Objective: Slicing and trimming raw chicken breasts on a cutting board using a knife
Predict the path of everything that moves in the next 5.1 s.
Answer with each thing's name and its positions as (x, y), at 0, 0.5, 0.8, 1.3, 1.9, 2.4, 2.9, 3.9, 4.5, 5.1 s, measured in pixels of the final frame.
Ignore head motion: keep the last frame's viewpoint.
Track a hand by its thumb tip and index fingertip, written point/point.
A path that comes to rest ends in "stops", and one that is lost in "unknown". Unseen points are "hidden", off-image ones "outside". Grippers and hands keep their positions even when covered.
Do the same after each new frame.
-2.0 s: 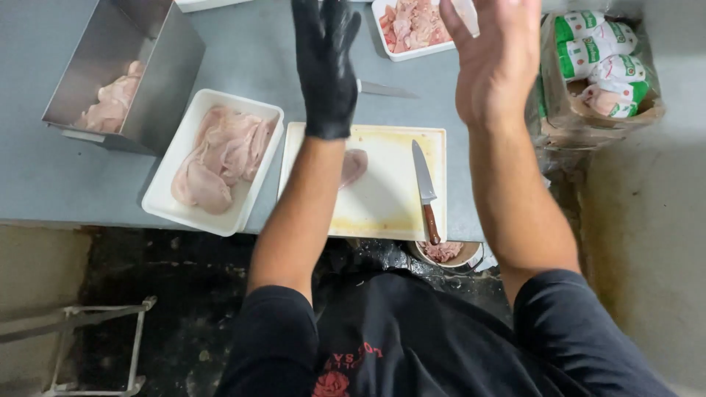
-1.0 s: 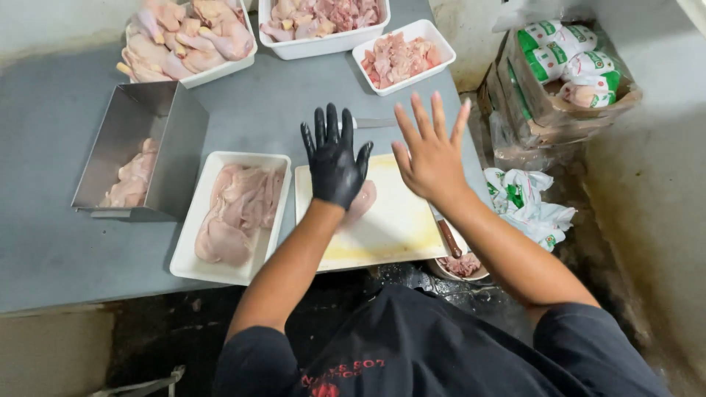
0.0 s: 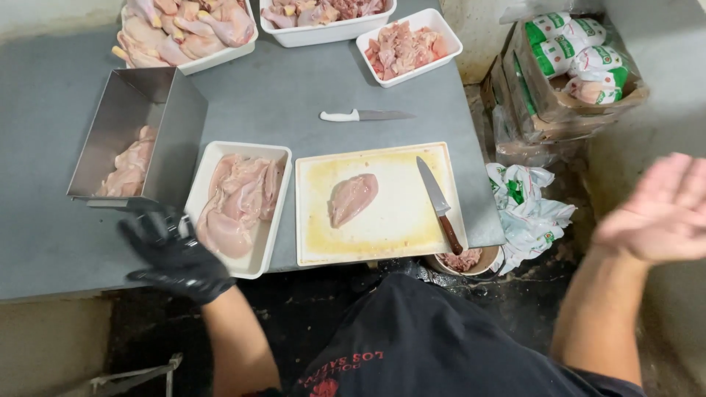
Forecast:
left hand: (137, 272)/(133, 223) (379, 204)/(364, 166) (384, 241)/(371, 214) (343, 171)/(330, 123) (278, 182)/(257, 150) (281, 198)/(285, 142) (342, 257)/(329, 232) (367, 286)/(362, 264) (390, 294)/(382, 269) (354, 229)/(334, 211)
right hand: outside/(666, 192) (399, 201)/(403, 162) (393, 234)/(398, 211) (444, 167)/(441, 113) (475, 169)/(480, 137) (505, 155)/(455, 116) (424, 256)/(411, 225) (547, 132)/(513, 96) unknown

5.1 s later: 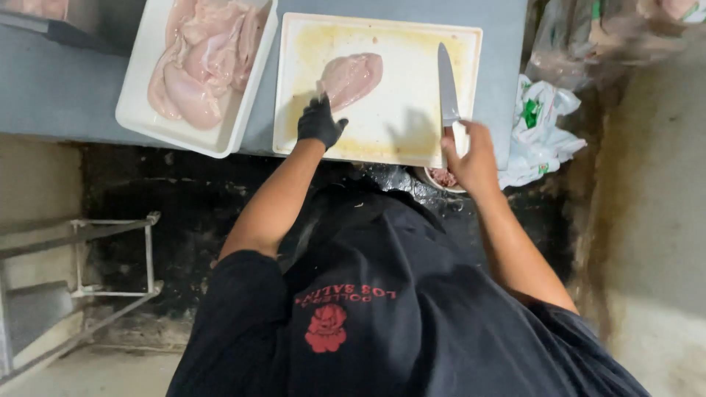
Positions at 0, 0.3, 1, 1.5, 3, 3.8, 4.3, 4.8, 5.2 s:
large knife with brown wooden handle: (449, 101) (445, 111) (480, 184) (415, 168) (398, 145) (449, 241) (475, 252) (420, 153) (376, 164)
raw chicken breast: (350, 81) (357, 75) (374, 115) (369, 118) (369, 120) hidden hidden (370, 126) (372, 118)
left hand: (348, 123)/(327, 95) (367, 103)/(368, 60) (375, 117)/(388, 101) (382, 105)/(387, 105) (386, 104)/(397, 106) unknown
right hand: (456, 139)/(469, 126) (436, 170)/(448, 163) (437, 207)/(435, 217) (398, 206)/(401, 218) (410, 163)/(395, 181) (444, 274)/(428, 281) (467, 281)/(453, 289) (430, 201)/(438, 204) (382, 208)/(387, 208)

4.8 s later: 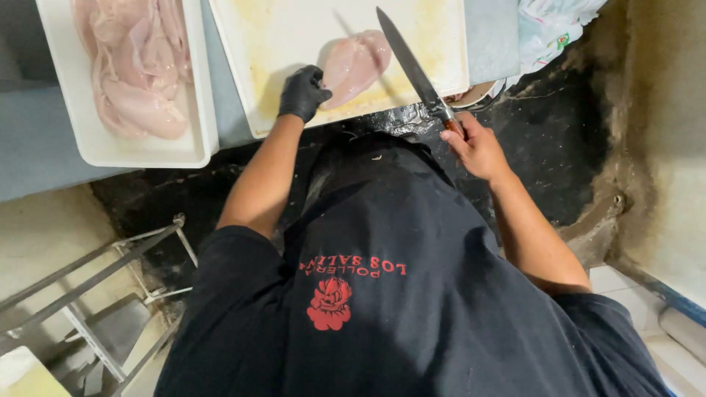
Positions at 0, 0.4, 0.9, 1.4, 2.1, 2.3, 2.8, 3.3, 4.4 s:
large knife with brown wooden handle: (420, 79) (372, 108) (352, 110) (343, 140) (357, 132) (358, 130) (356, 121) (346, 125) (360, 141)
raw chicken breast: (353, 67) (362, 61) (364, 62) (355, 59) (362, 59) (364, 58) (367, 61) (366, 60) (361, 64)
left hand: (332, 94)/(324, 76) (329, 75)/(326, 65) (324, 69)/(322, 73) (312, 60)/(311, 58) (333, 75)/(330, 81) (330, 77)/(331, 69) (334, 79)/(323, 88) (328, 84)/(326, 85) (334, 80)/(327, 90)
right hand: (445, 134)/(455, 135) (394, 157)/(399, 155) (370, 145)/(384, 160) (369, 174)/(377, 189) (370, 174)/(378, 188) (370, 171)/(378, 186) (371, 163)/(385, 174) (363, 162)/(373, 177) (371, 182)/(379, 197)

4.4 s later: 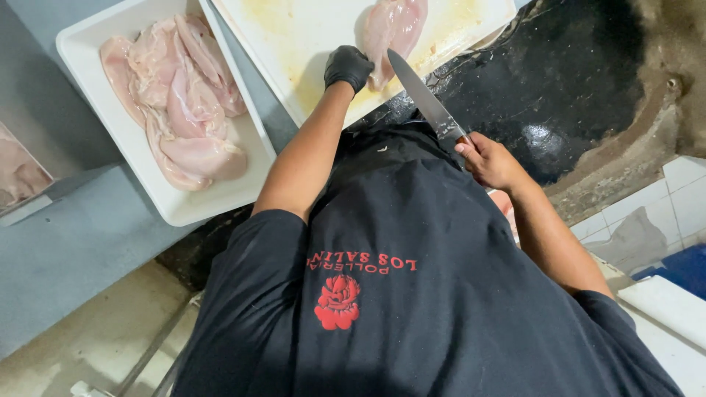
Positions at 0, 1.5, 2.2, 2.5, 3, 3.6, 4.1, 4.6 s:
large knife with brown wooden handle: (430, 107) (411, 91) (407, 99) (397, 88) (400, 96) (371, 73) (444, 59) (449, 70)
raw chicken breast: (394, 32) (395, 31) (393, 34) (393, 31) (396, 31) (394, 29) (414, 12) outside
left hand: (371, 60)/(366, 73) (366, 64)/(360, 55) (362, 66)/(359, 57) (365, 68)/(359, 56) (368, 64)/(360, 57) (342, 68)/(335, 58) (315, 16)/(310, 0) outside
right hand: (456, 144)/(470, 156) (434, 133)/(448, 143) (432, 137)/(447, 145) (422, 125)/(437, 135) (426, 126)/(438, 138) (403, 101)/(413, 111) (499, 77)/(515, 83) (507, 80)/(515, 85)

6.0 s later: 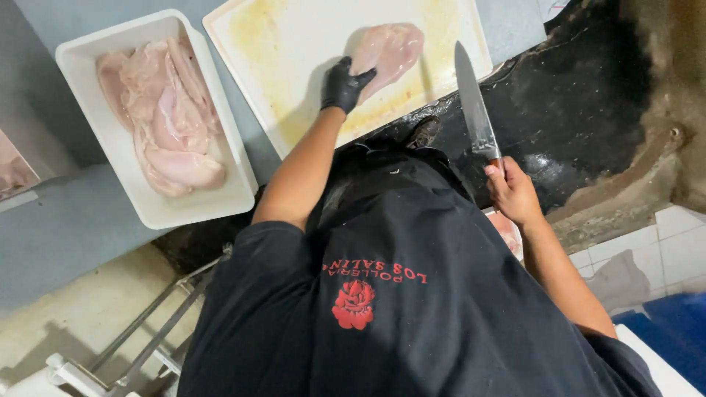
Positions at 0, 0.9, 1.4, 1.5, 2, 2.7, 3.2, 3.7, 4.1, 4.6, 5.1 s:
large knife with brown wooden handle: (478, 118) (360, 80) (392, 152) (401, 142) (448, 144) (442, 109) (438, 68) (423, 86) (410, 94) (391, 96) (377, 106)
raw chicken breast: (384, 57) (385, 57) (381, 57) (381, 57) (386, 59) (398, 72) (404, 75) (404, 77) (402, 75) stops
left hand: (378, 71)/(356, 61) (357, 92)/(349, 93) (294, 33)/(294, 24) outside (398, 23)/outside (401, 102)/(416, 63) (404, 109)/(421, 70) stops
right hand: (490, 165)/(500, 179) (378, 128)/(391, 141) (410, 191)/(418, 200) (417, 188)/(424, 197) (442, 190)/(449, 189) (453, 143)/(454, 162) (448, 109)/(449, 130) (437, 118)/(442, 138) (426, 122)/(432, 143) (408, 119)/(422, 139) (391, 129)/(404, 148)

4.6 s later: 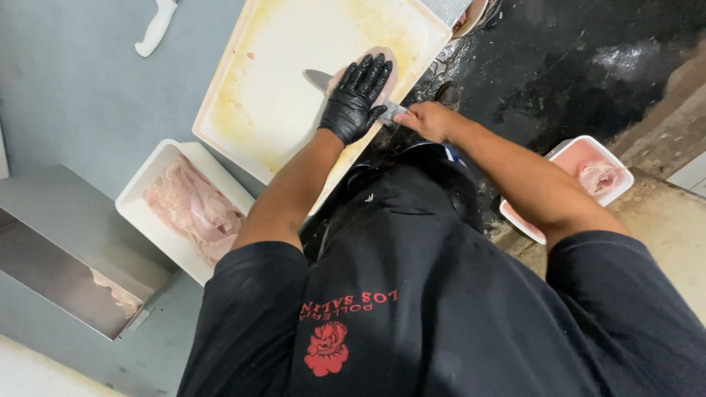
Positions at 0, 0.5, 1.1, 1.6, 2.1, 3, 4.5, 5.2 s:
large knife with brown wooden handle: (370, 104) (360, 120) (445, 129) (456, 110) (435, 93) (376, 74) (379, 170) (450, 116)
raw chicken breast: (366, 86) (364, 88) (364, 110) (355, 106) (368, 83) (363, 88) (368, 101) (353, 113)
thin chicken breast slice: hidden hidden hidden (366, 43) outside stops
left hand: (384, 106)/(386, 67) (386, 107)/(385, 66) (380, 82)/(384, 64) (352, 39)/(351, 10) (386, 103)/(388, 67) (382, 109)/(386, 70) (367, 83)/(391, 53) (354, 68)/(350, 48)
right hand: (396, 117)/(421, 127) (383, 135)/(406, 145) (475, 158)/(498, 174) (478, 147)/(491, 165) (457, 126)/(464, 145) (409, 97)/(424, 112) (409, 179)/(422, 186) (470, 152)/(479, 171)

